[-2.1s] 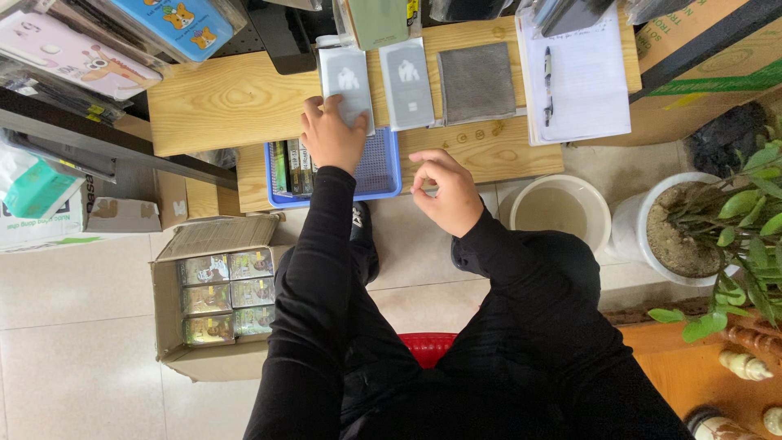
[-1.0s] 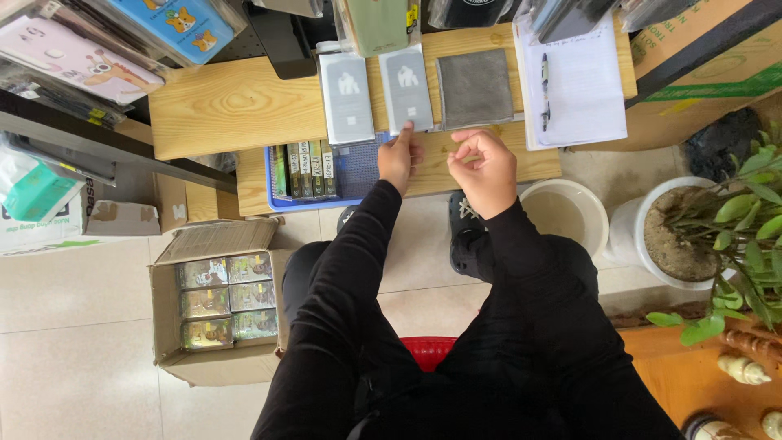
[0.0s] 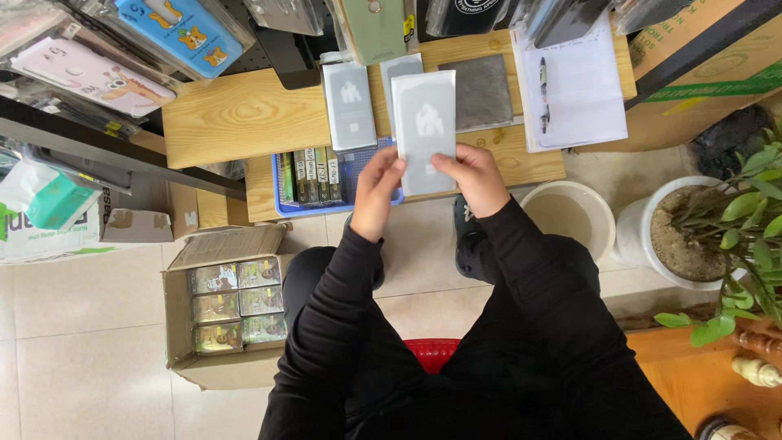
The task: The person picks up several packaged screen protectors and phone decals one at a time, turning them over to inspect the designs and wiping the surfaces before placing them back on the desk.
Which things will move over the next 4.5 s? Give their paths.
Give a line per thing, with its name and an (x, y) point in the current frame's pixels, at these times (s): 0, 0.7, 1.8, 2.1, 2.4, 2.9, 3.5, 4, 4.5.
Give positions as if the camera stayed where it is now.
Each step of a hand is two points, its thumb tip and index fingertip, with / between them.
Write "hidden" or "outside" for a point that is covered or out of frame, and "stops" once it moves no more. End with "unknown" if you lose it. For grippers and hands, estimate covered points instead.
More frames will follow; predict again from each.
black glass screen protector with gorilla logo: (426, 136) (395, 176) (463, 188) (519, 134) (464, 177) (436, 207) (418, 204) (416, 202) (394, 190)
translucent white protector sleeve: (426, 133) (395, 178) (446, 235) (453, 240) (443, 243) (431, 230) (410, 215) (406, 211) (380, 199)
left hand: (403, 162)/(408, 151) (367, 159)/(428, 161) (432, 197)/(491, 222) (447, 219)/(495, 221) (428, 193)/(485, 212) (396, 179)/(468, 206) (378, 171)/(451, 183) (384, 167)/(441, 173) (351, 148)/(409, 144)
right hand: (432, 161)/(430, 164) (394, 216)/(402, 223) (512, 160)/(460, 121) (583, 108)/(556, 77) (515, 135)/(473, 109) (468, 160)/(439, 148) (464, 176)/(444, 134) (428, 208)/(426, 144) (398, 245)/(376, 200)

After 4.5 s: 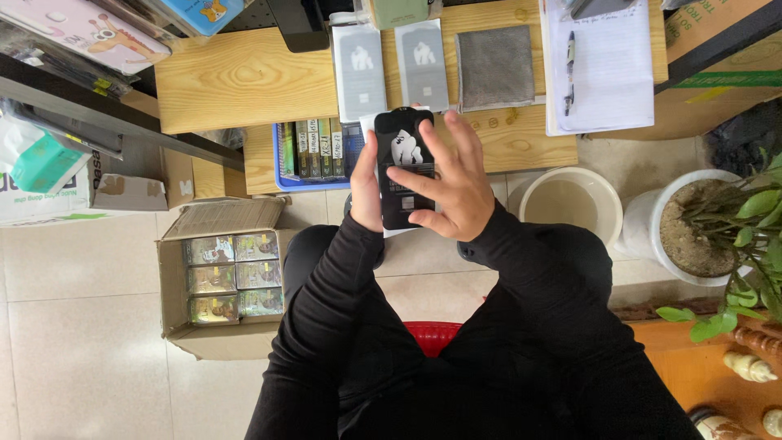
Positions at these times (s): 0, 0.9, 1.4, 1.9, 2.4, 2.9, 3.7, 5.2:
black glass screen protector with gorilla logo: (406, 169) (415, 176) (398, 166) (383, 157) (420, 187) (387, 159) (416, 181) (416, 175)
translucent white protector sleeve: (391, 177) (401, 182) (386, 172) (380, 170) (400, 184) (383, 166) (403, 188) (406, 184)
left hand: (363, 120)/(426, 118) (382, 139)/(436, 145) (365, 128)/(412, 126) (349, 123)/(405, 126) (398, 146)/(446, 153) (350, 125)/(407, 118) (392, 137)/(443, 144) (380, 145)/(437, 140)
right hand: (410, 228)/(388, 179) (434, 208)/(405, 162) (425, 238)/(398, 182) (407, 263)/(375, 222) (466, 177)/(448, 125) (395, 271)/(366, 232) (416, 222)/(391, 182) (452, 182)/(446, 118)

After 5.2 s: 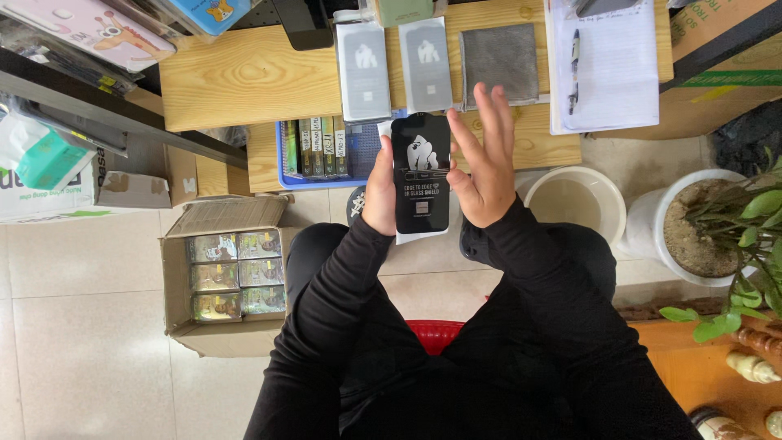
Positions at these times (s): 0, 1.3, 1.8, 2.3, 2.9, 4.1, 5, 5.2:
black glass screen protector with gorilla logo: (420, 174) (375, 156) (362, 148) (376, 147) (365, 147) (402, 165) (438, 180) (440, 183)
translucent white protector sleeve: (411, 182) (374, 154) (368, 152) (384, 161) (374, 165) (390, 176) (417, 171) (424, 163)
left hand: (385, 143)/(441, 138) (343, 118)/(397, 112) (322, 125)/(351, 96) (327, 128)/(347, 100) (320, 128)/(343, 101) (370, 123)/(390, 104) (460, 183)/(433, 111) (467, 192)/(430, 108)
right hand: (457, 180)/(452, 116) (430, 254)/(401, 198) (433, 261)/(400, 205) (417, 255)/(388, 202) (435, 235)/(410, 177) (424, 248)/(393, 204) (471, 188)/(441, 137) (469, 168)/(441, 129)

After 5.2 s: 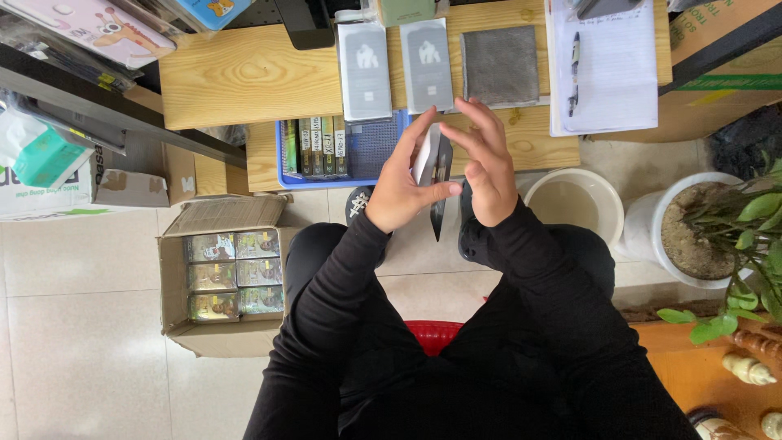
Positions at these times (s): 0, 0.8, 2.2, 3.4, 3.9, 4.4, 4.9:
black glass screen protector with gorilla logo: (440, 183) (478, 176) (468, 167) (467, 164) (459, 162) (481, 158) (476, 176)
translucent white protector sleeve: (424, 164) (409, 158) (413, 168) (415, 167) (413, 161) (403, 160) (405, 162)
left hand: (467, 193)/(431, 109) (433, 159)/(410, 111) (435, 157)/(426, 127) (431, 151)/(431, 127) (428, 148)/(422, 129) (416, 143)/(414, 131) (418, 145)/(415, 128)
right hand: (470, 169)/(442, 129) (520, 148)/(455, 121) (512, 125)/(452, 121) (515, 132)/(450, 115) (481, 138)/(456, 113) (529, 123)/(481, 93) (515, 130)/(467, 111)

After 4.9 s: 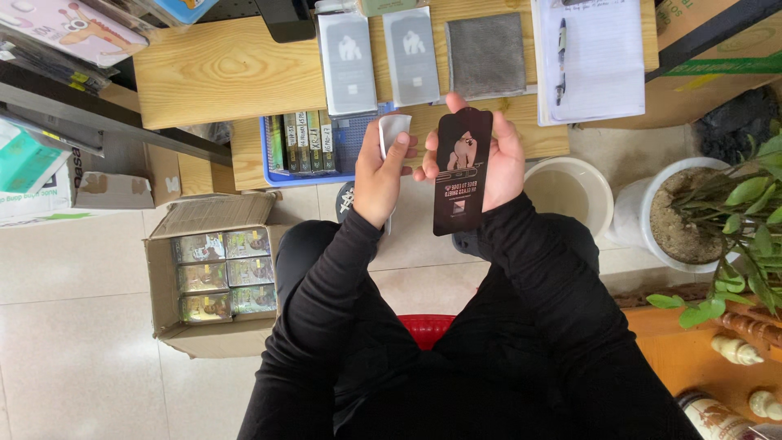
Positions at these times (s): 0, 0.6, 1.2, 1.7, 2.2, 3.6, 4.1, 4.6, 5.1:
black glass screen protector with gorilla logo: (462, 170) (466, 146) (459, 167) (453, 175) (441, 146) (396, 152) (421, 183) (432, 192) (490, 155)
translucent white protector sleeve: (391, 156) (391, 156) (394, 157) (392, 158) (430, 162) (382, 178) (400, 198) (415, 206) (416, 187)
left hand: (403, 139)/(400, 121) (401, 139)/(398, 123) (404, 140)/(403, 124) (396, 140)/(394, 117) (455, 176)/(438, 125) (355, 111)/(416, 120) (404, 153)/(450, 175) (417, 159)/(458, 177) (429, 161)/(429, 174)
right hand: (500, 121)/(451, 103) (493, 112)/(448, 104) (499, 117)/(445, 100) (493, 143)/(450, 116) (448, 138)/(449, 95) (396, 234)/(366, 197) (455, 186)/(427, 129) (482, 196)/(418, 140) (531, 142)/(471, 113)

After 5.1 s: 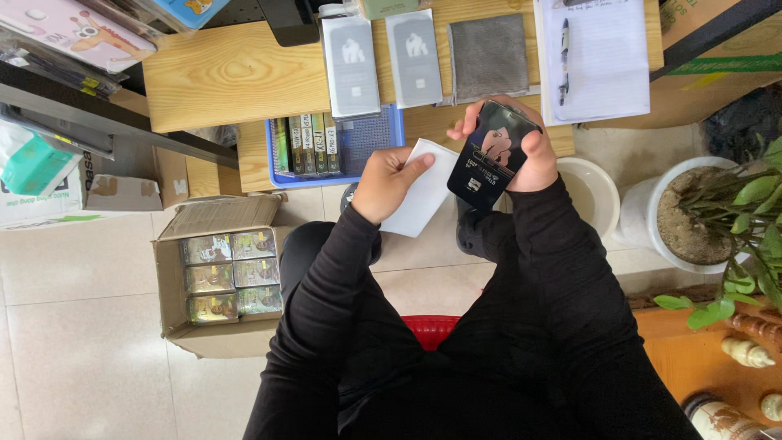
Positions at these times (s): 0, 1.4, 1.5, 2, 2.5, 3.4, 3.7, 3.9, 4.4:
black glass screen protector with gorilla logo: (492, 155) (493, 150) (483, 154) (432, 177) (422, 184) (424, 131) stops
translucent white protector sleeve: (419, 188) (449, 217) (451, 214) (431, 183) (422, 182) (424, 131) stops
left hand: (432, 162)/(432, 175) (470, 211)/(466, 208) (468, 204)/(466, 201) (441, 163)/(438, 165) (433, 159)/(431, 163) (421, 145)/(383, 125) (416, 146)/(380, 135) (415, 146)/(380, 131) (387, 133)/(382, 124)
right hand: (533, 142)/(473, 114) (563, 113)/(486, 85) (551, 114)/(483, 87) (474, 134)/(442, 129) (451, 148)/(431, 149) (433, 143)/(464, 130) (422, 144)/(463, 138) (429, 143)/(463, 139) (450, 128)/(456, 126)

